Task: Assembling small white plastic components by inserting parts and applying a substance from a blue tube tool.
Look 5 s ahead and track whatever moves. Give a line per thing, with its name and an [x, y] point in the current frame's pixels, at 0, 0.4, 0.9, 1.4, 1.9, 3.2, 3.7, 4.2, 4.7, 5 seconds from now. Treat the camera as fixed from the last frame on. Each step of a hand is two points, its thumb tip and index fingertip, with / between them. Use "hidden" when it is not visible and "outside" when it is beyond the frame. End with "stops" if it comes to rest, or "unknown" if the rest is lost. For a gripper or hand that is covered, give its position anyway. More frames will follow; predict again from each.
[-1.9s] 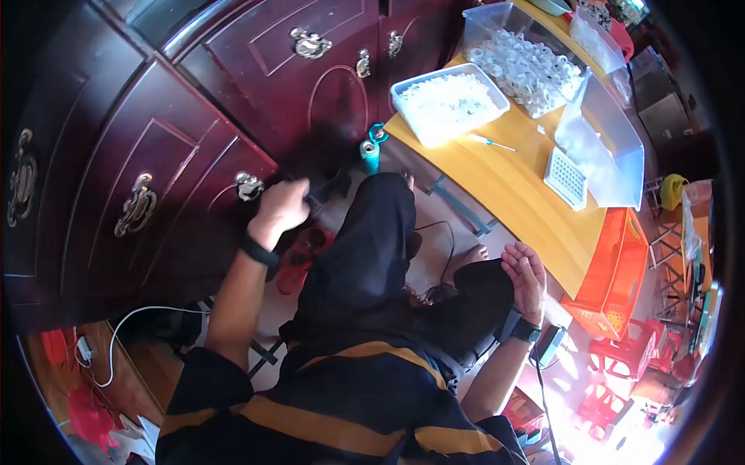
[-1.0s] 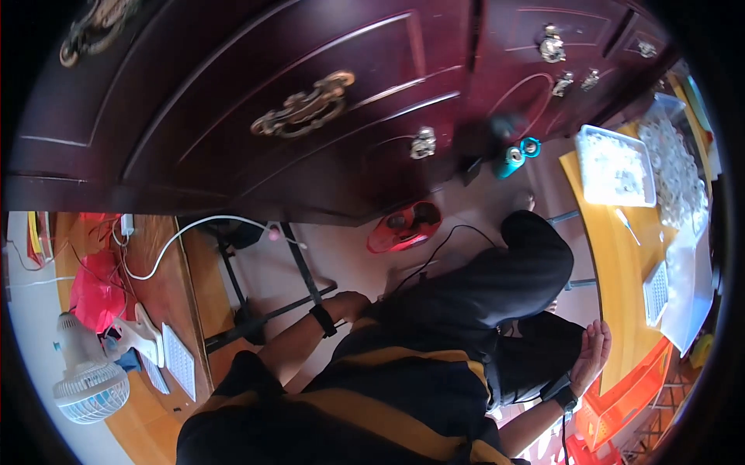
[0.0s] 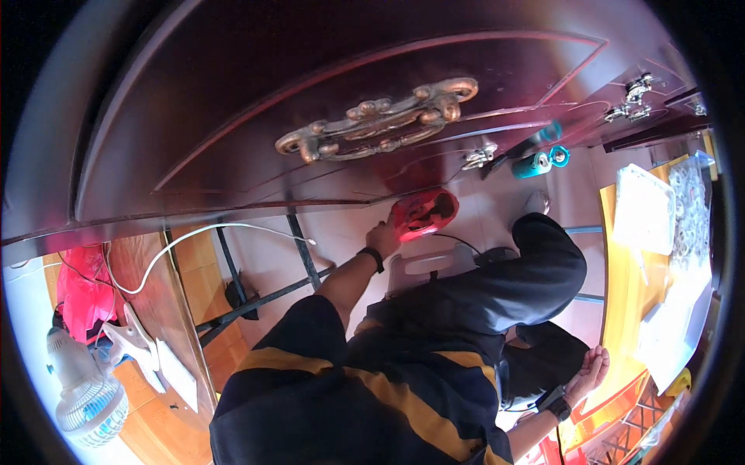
small bin lined with red plastic bag: [423, 214] [378, 236] [372, 228] [395, 218] [429, 217] [427, 232] [452, 243] [472, 251] stops
left hand: [398, 241]/[390, 212] [346, 252]/[348, 251] [343, 243]/[343, 244] [369, 233]/[362, 225] [409, 233]/[405, 209] [435, 234]/[435, 240] [405, 216]/[404, 212] [396, 215]/[388, 194] [407, 232]/[404, 199] [410, 222]/[407, 193]
right hand: [601, 358]/[604, 349] [603, 358]/[607, 347] [604, 359]/[607, 349] [597, 357]/[599, 350] [593, 361]/[595, 356] [574, 384]/[578, 378] [565, 391]/[569, 385] [564, 401]/[564, 400] [567, 410]/[569, 406] [574, 391]/[584, 384]

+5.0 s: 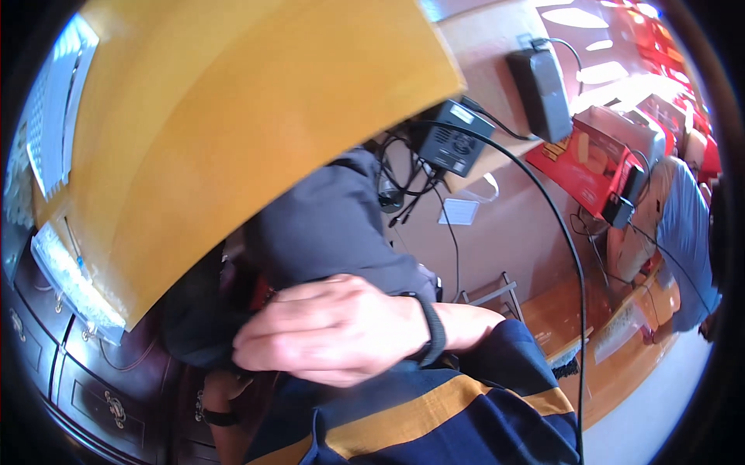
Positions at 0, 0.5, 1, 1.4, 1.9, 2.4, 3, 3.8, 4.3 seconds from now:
white plastic grid tray: [56, 107] [56, 107] [56, 107] [56, 107] [56, 107] [56, 107] [56, 107] [68, 83] [42, 101]
left hand: [254, 375]/[243, 366] [254, 354]/[245, 347] [252, 340]/[245, 329] [259, 337]/[253, 333] [261, 328]/[256, 325] [249, 335]/[241, 328] [64, 240]/[39, 205] unknown
right hand: [282, 359]/[250, 358] [244, 363]/[234, 345] [266, 295]/[247, 305] [249, 252]/[230, 233] [207, 184]/[197, 147] [155, 171]/[156, 154] [150, 217]/[142, 211] [161, 218]/[153, 215] [171, 226]/[164, 222]

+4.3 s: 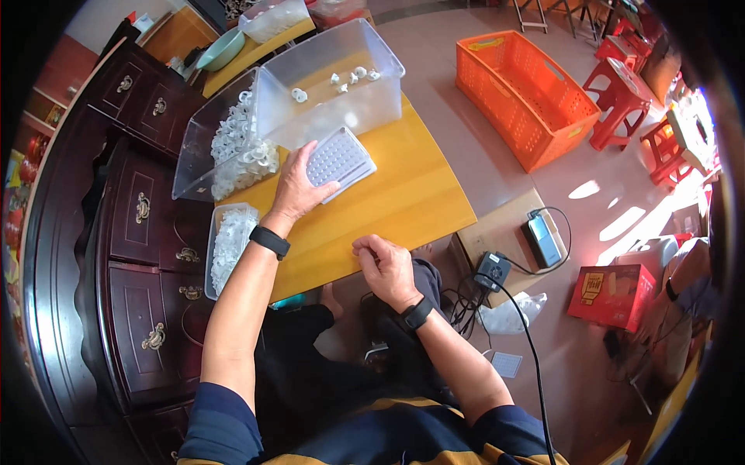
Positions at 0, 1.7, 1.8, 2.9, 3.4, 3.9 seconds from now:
white plastic grid tray: [338, 163] [243, 272] [228, 278] hidden [26, 284] hidden
left hand: [334, 183]/[313, 142] [235, 288]/[231, 273] [220, 291]/[216, 277] unknown
right hand: [364, 249]/[361, 247] [359, 269]/[326, 265] [354, 277]/[325, 272] [354, 288]/[342, 284] [357, 290]/[344, 285] [357, 294]/[344, 287]

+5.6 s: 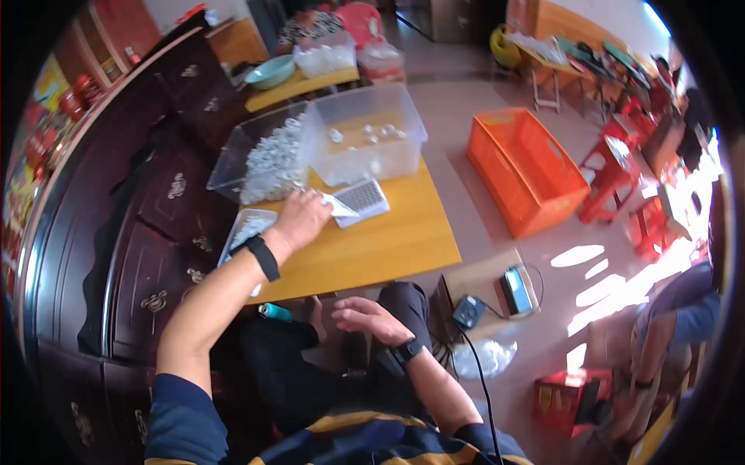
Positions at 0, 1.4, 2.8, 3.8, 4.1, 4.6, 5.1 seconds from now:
white plastic grid tray: [338, 206] [334, 342] [329, 377] [362, 365] [349, 348] [351, 289] [326, 310]
white plastic grid tray: hidden [486, 388] [474, 419] [457, 412] [434, 377] [332, 307] [333, 314]
left hand: [324, 218]/[328, 213] [334, 352]/[326, 312] [322, 366]/[318, 368] [348, 360]/[344, 360] [338, 348]/[332, 346] [333, 335]/[321, 306] [319, 322]/[314, 304]
right hand: [346, 310]/[337, 308] [356, 341]/[342, 342] [456, 411]/[463, 408] [470, 417]/[471, 415] [452, 403]/[454, 397] [340, 346]/[343, 336] [351, 313]/[355, 290]

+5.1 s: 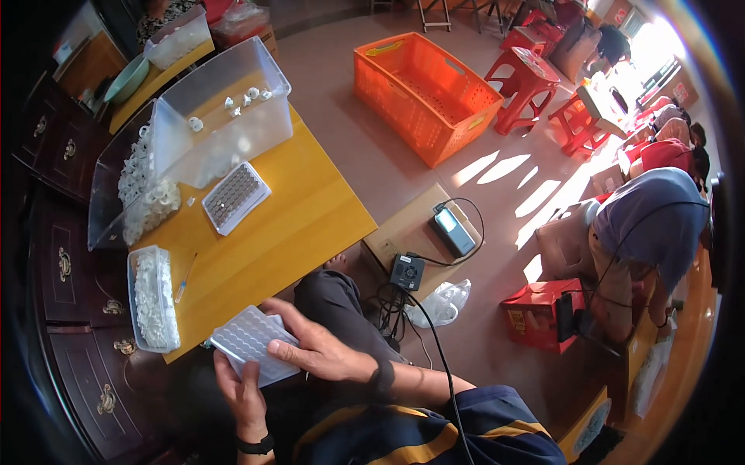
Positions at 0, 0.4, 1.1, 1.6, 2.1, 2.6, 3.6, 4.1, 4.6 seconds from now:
white plastic grid tray: [247, 346] [256, 322] hidden hidden hidden hidden hidden hidden hidden
white plastic grid tray: [257, 344] [277, 311] [280, 308] [307, 223] [314, 165] [299, 159] stops
white tray stack with small metal parts: [236, 198] [236, 198] [236, 198] [236, 198] [236, 198] [236, 198] [236, 198] [236, 198] [249, 207]
grey plastic stool with woven cushion: hidden hidden hidden hidden hidden [325, 364] [336, 344] hidden hidden
left hand: [247, 361]/[234, 339] [265, 333]/[246, 309] [265, 328]/[263, 317] [260, 326]/[248, 305] [267, 363]/[256, 346] [309, 370]/[306, 361] [332, 369]/[336, 363] [217, 212]/[201, 195] [237, 222]/[227, 207]
right hand: [272, 345]/[266, 311] [288, 317]/[279, 303] [290, 308]/[284, 289] [320, 244]/[325, 223] [329, 176]/[346, 140] [334, 150]/[365, 123] [316, 166]/[322, 137] [264, 181]/[271, 170] [270, 200]/[273, 184]

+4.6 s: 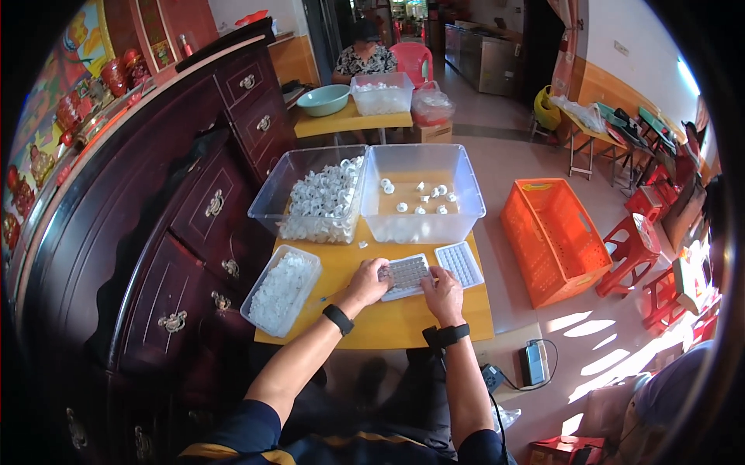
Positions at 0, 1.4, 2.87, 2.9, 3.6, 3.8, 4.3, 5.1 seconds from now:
handful of white plastic rings: hidden hidden [328, 192] [331, 192] [332, 197] [333, 200] [327, 194] [364, 233]
left hand: [389, 280]/[386, 265] [339, 188]/[327, 193] [337, 178]/[339, 189] [339, 177]/[342, 190] [341, 188]/[343, 191] [343, 192]/[346, 194] [329, 184]/[329, 183] [373, 221]/[374, 217]
right hand: [425, 280]/[432, 269] [436, 312]/[435, 308] [342, 213]/[342, 206] [342, 214]/[343, 207] [342, 217]/[343, 207] [345, 216]/[346, 205] [343, 217]/[346, 205] [394, 254]/[396, 241]

